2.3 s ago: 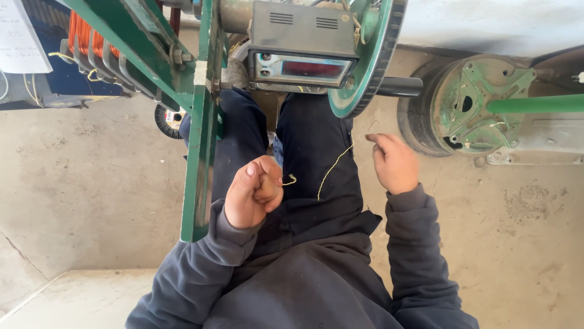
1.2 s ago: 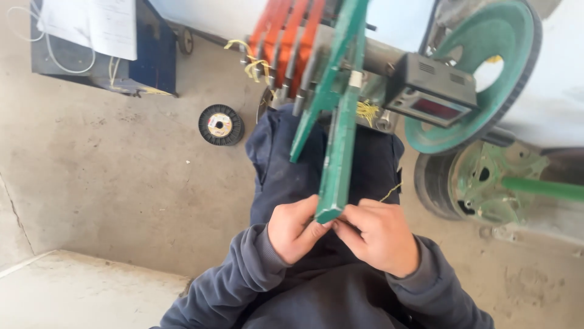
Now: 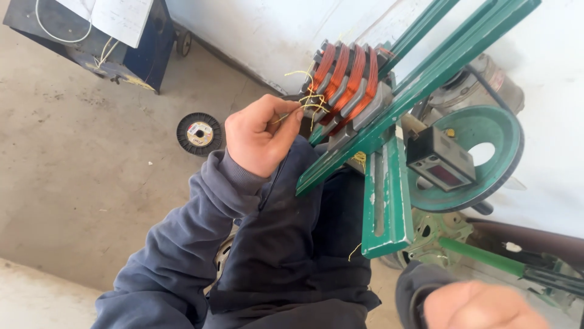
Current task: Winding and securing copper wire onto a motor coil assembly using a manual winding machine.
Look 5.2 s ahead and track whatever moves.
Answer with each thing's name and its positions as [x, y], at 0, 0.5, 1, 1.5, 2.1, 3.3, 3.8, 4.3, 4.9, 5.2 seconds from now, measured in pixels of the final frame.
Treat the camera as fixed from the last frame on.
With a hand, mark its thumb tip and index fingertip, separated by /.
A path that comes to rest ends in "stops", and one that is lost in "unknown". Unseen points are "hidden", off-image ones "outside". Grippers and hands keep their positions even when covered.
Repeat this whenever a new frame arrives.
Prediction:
short yellow tie string: [292, 113] [298, 117] [318, 116] hidden hidden [320, 130] [319, 126] [318, 122] [303, 126] [309, 122]
twisted copper wire hook: hidden [368, 154] [371, 160] [372, 144] [405, 117] [403, 136] hidden hidden hidden hidden
left hand: [297, 112]/[292, 109] [303, 121]/[300, 115] [309, 112]/[305, 105] [306, 104]/[312, 95] [316, 103]/[317, 101] [318, 140]/[313, 123] [310, 141]/[309, 134] [310, 129]/[310, 122] [294, 135]/[296, 123] [284, 150]/[283, 142]
right hand: [401, 321]/outside [404, 179]/[414, 166] [393, 184]/[388, 171] [395, 173]/[389, 164] [430, 147]/[430, 136] [429, 166]/[438, 143] unknown

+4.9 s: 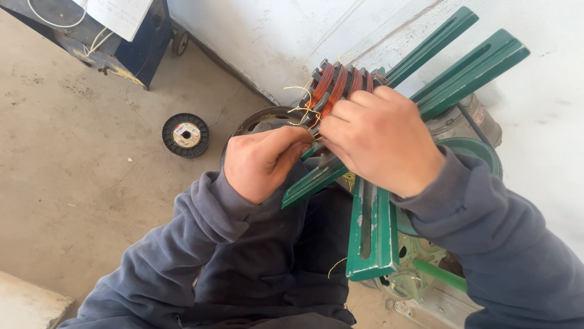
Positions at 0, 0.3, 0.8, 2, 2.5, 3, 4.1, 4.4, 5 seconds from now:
short yellow tie string: [314, 139] [320, 135] [339, 146] [327, 139] [324, 136] [342, 144] [345, 154] [335, 158] [323, 163]
left hand: [304, 147]/[307, 135] [290, 159]/[290, 151] [326, 160]/[322, 165] [317, 147]/[320, 138] [317, 157]/[326, 147] [315, 165]/[328, 157] [340, 156]/[339, 147] [330, 153]/[333, 143] [325, 155]/[326, 147]
right hand: [324, 142]/[335, 137] [349, 158]/[354, 152] [349, 167]/[353, 159] [333, 145]/[341, 141] [331, 144]/[333, 137] [357, 141]/[372, 139] [350, 169]/[361, 160] [347, 163]/[361, 146] [340, 155]/[345, 145]

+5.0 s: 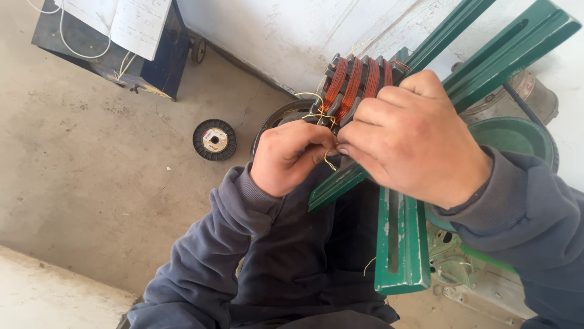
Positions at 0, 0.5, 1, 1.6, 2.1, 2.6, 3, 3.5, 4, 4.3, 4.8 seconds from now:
short yellow tie string: [328, 159] [334, 136] [336, 150] [348, 133] hidden hidden hidden hidden hidden hidden hidden
short yellow tie string: [369, 264] [369, 264] [369, 264] [369, 264] [369, 264] [378, 254] [367, 253] [336, 154] [341, 141] [338, 143] [348, 138]
twisted copper wire hook: hidden hidden hidden hidden hidden hidden hidden hidden hidden [304, 296] [351, 242]
left hand: [331, 149]/[330, 142] [325, 141]/[321, 134] [330, 147]/[329, 148] [314, 159]/[326, 146] [341, 271]/[345, 263] [403, 250]/[401, 233] [374, 260]/[371, 251] [339, 158]/[337, 154] [340, 145]/[338, 138] [339, 146]/[339, 141] [350, 140]/[339, 137]
right hand: [345, 150]/[348, 139] [349, 143]/[350, 133] [344, 143]/[346, 132] [369, 116]/[384, 123] [422, 252]/[424, 239] [396, 255]/[401, 250] [384, 261]/[390, 256] unknown

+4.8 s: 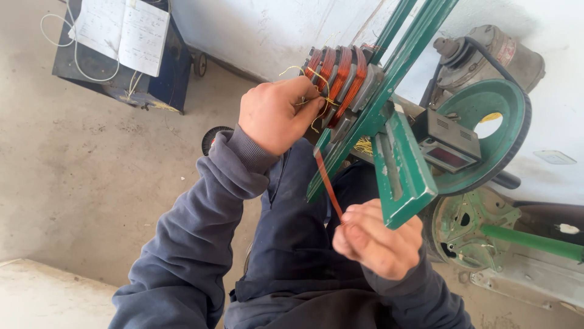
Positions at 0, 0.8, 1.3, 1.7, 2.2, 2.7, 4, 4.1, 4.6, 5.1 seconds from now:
short yellow tie string: [319, 101] [331, 93] [330, 94] [328, 91] [330, 83] [331, 75] [339, 92] [339, 93] [347, 96] [355, 100]
twisted copper wire hook: [328, 186] [375, 133] [355, 137] [351, 127] [366, 117] [422, 107] [380, 84] [381, 82] [391, 73] [392, 74]
green winding frame with copper coils: [370, 111] [368, 109] [368, 98] [366, 97] [362, 101] [368, 90] [370, 105] stops
left hand: [321, 101]/[311, 101] [325, 92]/[317, 91] [322, 95]/[315, 94] [321, 91]/[314, 92] [324, 85]/[316, 86] [326, 79]/[319, 80] [322, 89]/[321, 86] [323, 88]/[321, 86] [324, 91]/[326, 80] [329, 95]/[343, 80]
right hand: [338, 222]/[355, 227] [375, 166]/[385, 162] [355, 158]/[365, 154] [350, 147]/[361, 144] [371, 129]/[380, 124] [464, 158]/[482, 137] [409, 94]/[404, 84] [407, 92]/[404, 81] [421, 86]/[413, 71] [427, 86]/[416, 71]

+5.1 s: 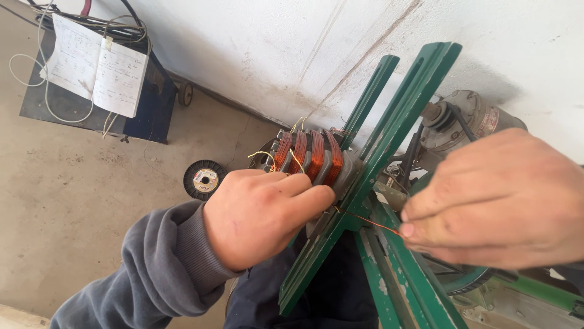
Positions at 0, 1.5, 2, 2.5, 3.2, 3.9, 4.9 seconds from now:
short yellow tie string: [336, 209] hidden [316, 208] [310, 214] [301, 222] [299, 219] [326, 235]
left hand: [302, 214]/[319, 201] [338, 229]/[318, 229] [310, 216]/[304, 207] [303, 213]/[298, 204] [293, 227]/[285, 208] [259, 240]/[244, 203] [323, 237]/[323, 224]

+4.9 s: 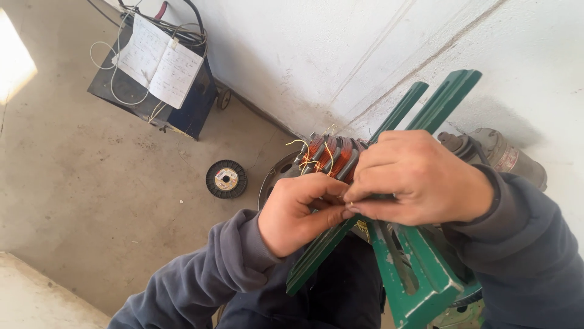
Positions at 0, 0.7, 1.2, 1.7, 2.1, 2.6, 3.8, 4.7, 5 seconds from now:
short yellow tie string: [349, 205] [335, 187] [340, 190] [353, 182] [351, 183] hidden [342, 196] [357, 179] [352, 177]
left hand: [346, 210]/[347, 200] [328, 194]/[332, 188] [325, 199]/[332, 193] [331, 217]/[336, 214] [316, 215]/[331, 215] [350, 205]/[344, 191] [328, 203]/[335, 192] [318, 222]/[337, 213] [312, 216]/[328, 205]
right hand: [357, 214]/[358, 199] [357, 196]/[360, 186] [353, 192]/[343, 163] [363, 173]/[372, 168] [370, 155]/[379, 153] [360, 209]/[363, 196] [345, 197]/[349, 181] [377, 158]/[390, 157] [390, 209]/[382, 183]

